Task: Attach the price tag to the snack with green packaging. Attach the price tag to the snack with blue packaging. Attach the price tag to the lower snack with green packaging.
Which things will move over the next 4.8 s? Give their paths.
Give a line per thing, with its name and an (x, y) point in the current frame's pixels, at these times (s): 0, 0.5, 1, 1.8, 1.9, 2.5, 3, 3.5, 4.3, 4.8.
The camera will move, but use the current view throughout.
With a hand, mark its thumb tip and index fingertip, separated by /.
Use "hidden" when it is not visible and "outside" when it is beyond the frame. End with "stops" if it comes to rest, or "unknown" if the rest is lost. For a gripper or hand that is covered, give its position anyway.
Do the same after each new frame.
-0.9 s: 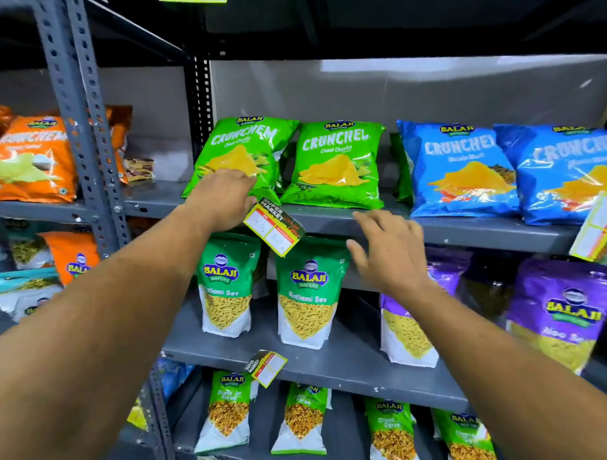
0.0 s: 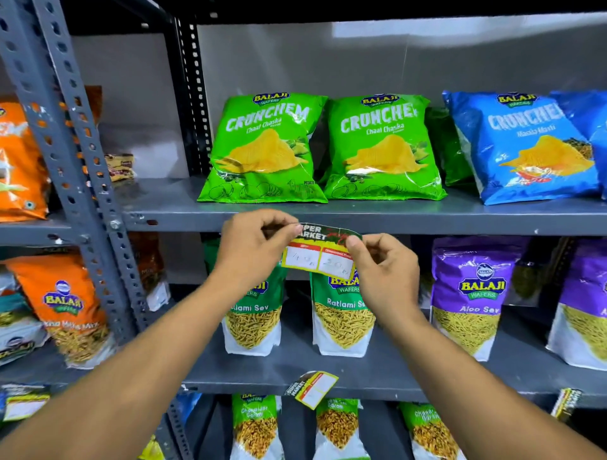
yellow supermarket price tag: (321, 251) (310, 249) (311, 238) stops
left hand: (298, 228)/(298, 226) (285, 227)/(283, 225) (286, 213)/(270, 213) (597, 253)/(574, 232) outside outside outside outside outside outside/(602, 377)
right hand: (349, 237)/(350, 251) (335, 230)/(337, 243) (334, 213)/(347, 237) outside outside outside outside outside outside outside

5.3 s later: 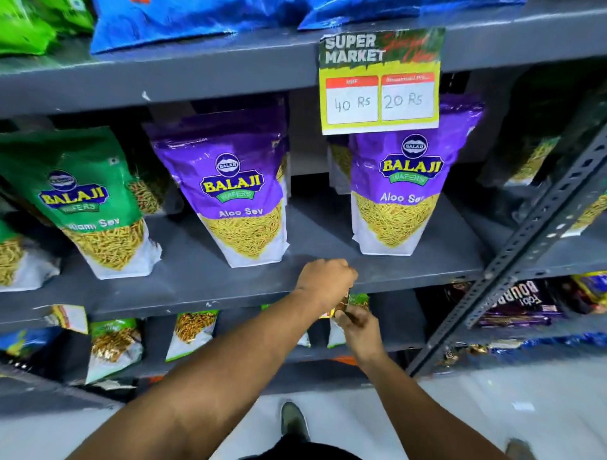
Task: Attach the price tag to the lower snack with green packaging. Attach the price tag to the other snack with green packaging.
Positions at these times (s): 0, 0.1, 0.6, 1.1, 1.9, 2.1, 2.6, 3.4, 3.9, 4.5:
yellow supermarket price tag: (336, 308) (337, 307) (349, 305) (352, 292) (352, 296) (369, 298) stops
yellow supermarket price tag: (65, 317) (65, 317) (65, 317) (65, 317) (65, 317) (65, 317) (65, 317) (53, 355) (63, 337) (59, 330)
left hand: (342, 281)/(345, 278) (337, 283)/(340, 282) (311, 339)/(316, 330) (311, 304)/(317, 300) (304, 315)/(296, 298) (211, 371)/(207, 357) (58, 345)/(58, 341) (35, 347)/(32, 352) (43, 332)/(42, 333) (42, 324)/(45, 329)
right hand: (339, 315)/(336, 318) (344, 317)/(343, 318) (376, 307)/(377, 311) (380, 292)/(375, 294) (365, 301)/(366, 279) (297, 338)/(295, 324) (104, 342)/(103, 327) (74, 339)/(80, 337) (90, 334)/(90, 332) (78, 320)/(85, 322)

